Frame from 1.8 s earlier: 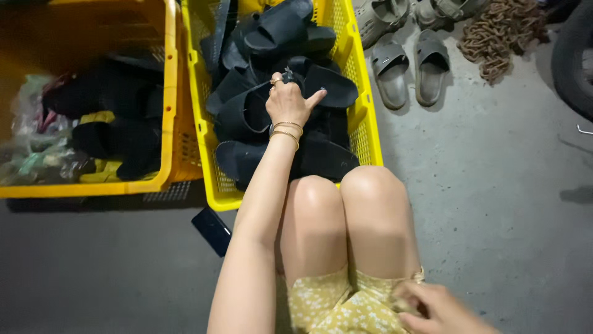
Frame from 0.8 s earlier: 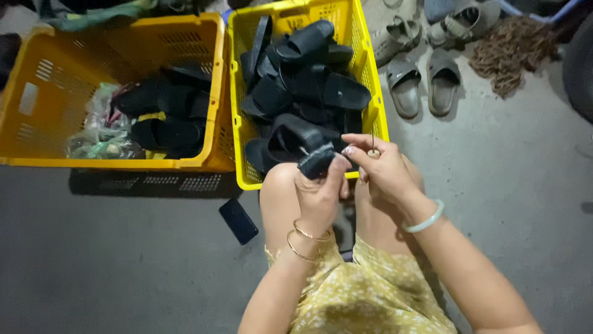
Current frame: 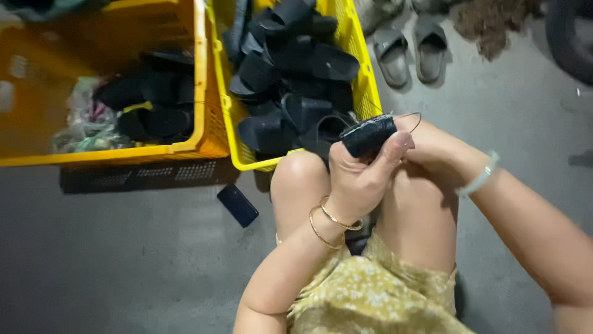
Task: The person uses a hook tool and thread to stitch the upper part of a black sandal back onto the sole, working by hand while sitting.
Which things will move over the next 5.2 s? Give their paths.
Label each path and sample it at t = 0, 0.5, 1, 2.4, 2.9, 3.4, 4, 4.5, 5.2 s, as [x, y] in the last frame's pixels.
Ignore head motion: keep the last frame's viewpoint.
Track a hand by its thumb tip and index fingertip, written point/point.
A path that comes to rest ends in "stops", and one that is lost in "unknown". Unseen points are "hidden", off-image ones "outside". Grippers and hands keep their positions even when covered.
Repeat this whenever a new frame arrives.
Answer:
black slide sandal: [326, 135] [343, 199] [361, 170] [362, 194] [358, 192] [360, 189] [361, 187] stops
wooden-handled hook tool: hidden hidden hidden [393, 176] [416, 206] [410, 210] stops
black stitching thread: [415, 119] [420, 182] [294, 258] [303, 222] [315, 202] [289, 201] stops
left hand: [402, 132]/[405, 144] [447, 217]/[440, 220] [233, 270]/[250, 265] [242, 226]/[230, 240] [299, 204]/[286, 193] [370, 212]/[358, 162] [369, 210]/[360, 161] stops
right hand: [367, 150]/[357, 142] [371, 204]/[361, 187] [400, 195]/[393, 168] [374, 187]/[358, 168] [412, 208]/[401, 195] [412, 226]/[385, 207] [410, 227]/[388, 200] [416, 223]/[394, 199] [420, 229]/[394, 201]

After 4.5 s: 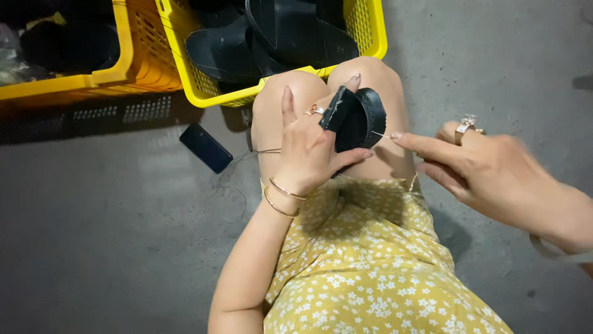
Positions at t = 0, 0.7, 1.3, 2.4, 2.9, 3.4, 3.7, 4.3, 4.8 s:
wooden-handled hook tool: [419, 151] [422, 154] [422, 152] [408, 142] [411, 148] [404, 148] [406, 146] [498, 153] [469, 216]
black stitching thread: [263, 151] [263, 151] [263, 151] [263, 151] [266, 155] [268, 155] [273, 152] [408, 140] [318, 133]
left hand: [371, 151]/[355, 84] [374, 151]/[359, 89] [374, 153]/[360, 89] [371, 149]/[360, 91] [360, 165]/[344, 131] [343, 146]/[349, 130] [355, 157]/[342, 107] [363, 150]/[362, 123] [305, 106]/[304, 100]
right hand: [431, 168]/[405, 139] [435, 176]/[404, 142] [435, 176]/[405, 142] [409, 151]/[385, 138] [418, 160]/[388, 132] [402, 150]/[391, 127] [408, 150]/[394, 129] [498, 158]/[453, 131] [461, 213]/[432, 159]

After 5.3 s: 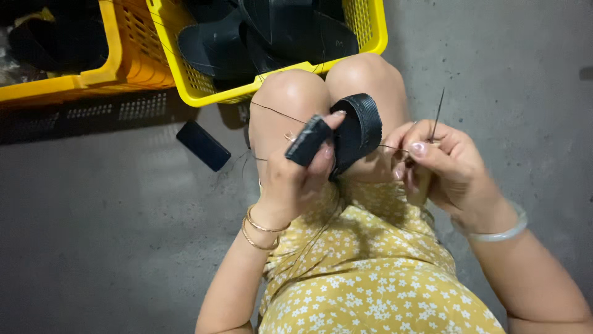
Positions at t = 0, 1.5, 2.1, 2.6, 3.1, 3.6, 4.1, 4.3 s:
black slide sandal: [357, 130] [357, 130] [357, 130] [357, 130] [360, 130] [366, 127] stops
wooden-handled hook tool: [424, 167] [446, 135] [475, 169] [425, 161] [421, 161] [422, 158] [415, 144] [409, 142]
black stitching thread: [292, 119] [324, 105] [312, 137] [293, 150] [261, 162] stops
left hand: [327, 148]/[340, 119] [295, 86]/[315, 101] [269, 61]/[283, 44] [154, 164]/[134, 178] [374, 164]/[352, 91] [385, 155]/[368, 89] [381, 153]/[359, 105] [382, 155]/[359, 103]
right hand: [406, 147]/[408, 156] [402, 138]/[397, 145] [503, 131]/[479, 157] [430, 171]/[396, 137] [432, 176]/[392, 146] [433, 159]/[382, 126] [423, 148]/[377, 126] [409, 154]/[375, 123]

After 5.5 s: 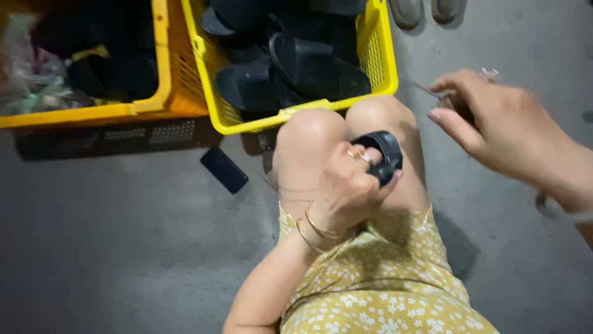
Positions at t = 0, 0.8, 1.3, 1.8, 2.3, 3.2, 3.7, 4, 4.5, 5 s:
black slide sandal: [380, 156] [371, 166] [371, 166] [371, 166] [371, 166] [368, 154] [372, 157] [375, 155] stops
wooden-handled hook tool: [447, 99] [273, 66] [217, 20] [210, 5] hidden hidden hidden hidden hidden hidden
wooden-handled hook tool: hidden hidden hidden outside outside [428, 183] [432, 185] [439, 180] [433, 177] [436, 173]
left hand: [404, 172]/[373, 178] [245, 48]/[242, 54] [191, 10]/[191, 23] outside outside/[203, 5] [371, 183]/[358, 165] [381, 195]/[377, 173] [384, 194]/[380, 173] [396, 194]/[384, 168] [401, 198]/[385, 171]
right hand: [435, 120]/[435, 92] [357, 68]/[356, 33] [372, 97]/[369, 89] [374, 101]/[369, 96] [372, 97]/[363, 88] [431, 195]/[403, 173] [437, 191]/[404, 175] [442, 186]/[410, 173] [450, 185]/[407, 171] [438, 174]/[407, 160]

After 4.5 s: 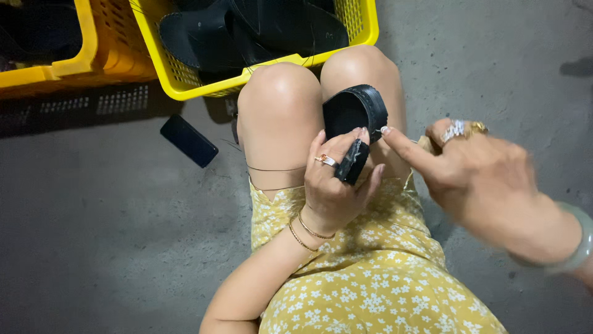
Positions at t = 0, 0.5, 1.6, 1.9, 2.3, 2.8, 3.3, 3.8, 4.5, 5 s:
wooden-handled hook tool: [423, 143] [426, 137] [421, 140] [420, 140] [417, 144] [404, 148] [403, 145] [401, 145] [400, 145] [443, 142]
black stitching thread: [275, 170] [275, 170] [275, 170] [275, 170] [275, 170] [274, 173] [311, 176] [349, 128] [351, 146] [419, 136]
left hand: [380, 163]/[367, 134] [386, 168]/[368, 138] [395, 167]/[379, 138] [391, 165]/[377, 135] [388, 157]/[373, 140] [369, 159]/[365, 146] [300, 176]/[301, 171] [340, 147]/[351, 129] [351, 166]/[347, 165] [373, 137]/[366, 129]
right hand: [439, 149]/[392, 136] [425, 138]/[392, 123] [421, 142]/[392, 121] [423, 145]/[386, 117] [440, 141]/[377, 125] [388, 155]/[379, 123] [405, 144]/[388, 123] [396, 147]/[387, 123] [402, 144]/[387, 127] [505, 162]/[453, 131]

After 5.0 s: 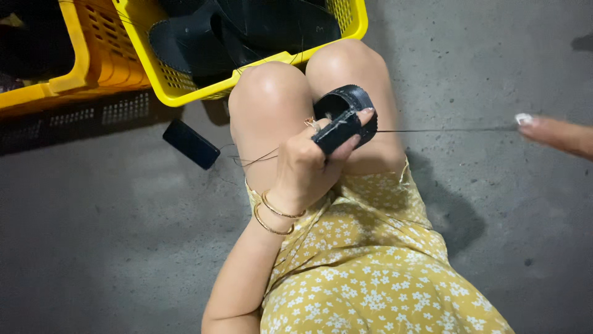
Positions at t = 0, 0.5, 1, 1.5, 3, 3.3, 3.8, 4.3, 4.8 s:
black slide sandal: [347, 111] [332, 126] [332, 126] [332, 126] [332, 126] [333, 133] [333, 120] [333, 120] [336, 128]
wooden-handled hook tool: [432, 136] [482, 129] [401, 172] [430, 164] [497, 74] [391, 133] [397, 200] [417, 150] [414, 146]
black stitching thread: [408, 131] [283, 110] [277, 112] [280, 113] [293, 130] [242, 141] [253, 181] [271, 144] [251, 168]
left hand: [359, 135]/[352, 127] [224, 99]/[193, 76] [339, 172]/[362, 148] [333, 163]/[343, 149] [186, 110]/[151, 113] [346, 152]/[324, 93] [341, 192]/[347, 161] [126, 200]/[114, 213] [367, 157]/[340, 82]
right hand: [503, 152]/[445, 123] [451, 150]/[444, 123] [367, 189]/[366, 157] [382, 172]/[370, 170] [460, 59]/[457, 47] [357, 137]/[350, 126] [360, 208]/[359, 207] [412, 160]/[387, 122] [414, 152]/[379, 126]

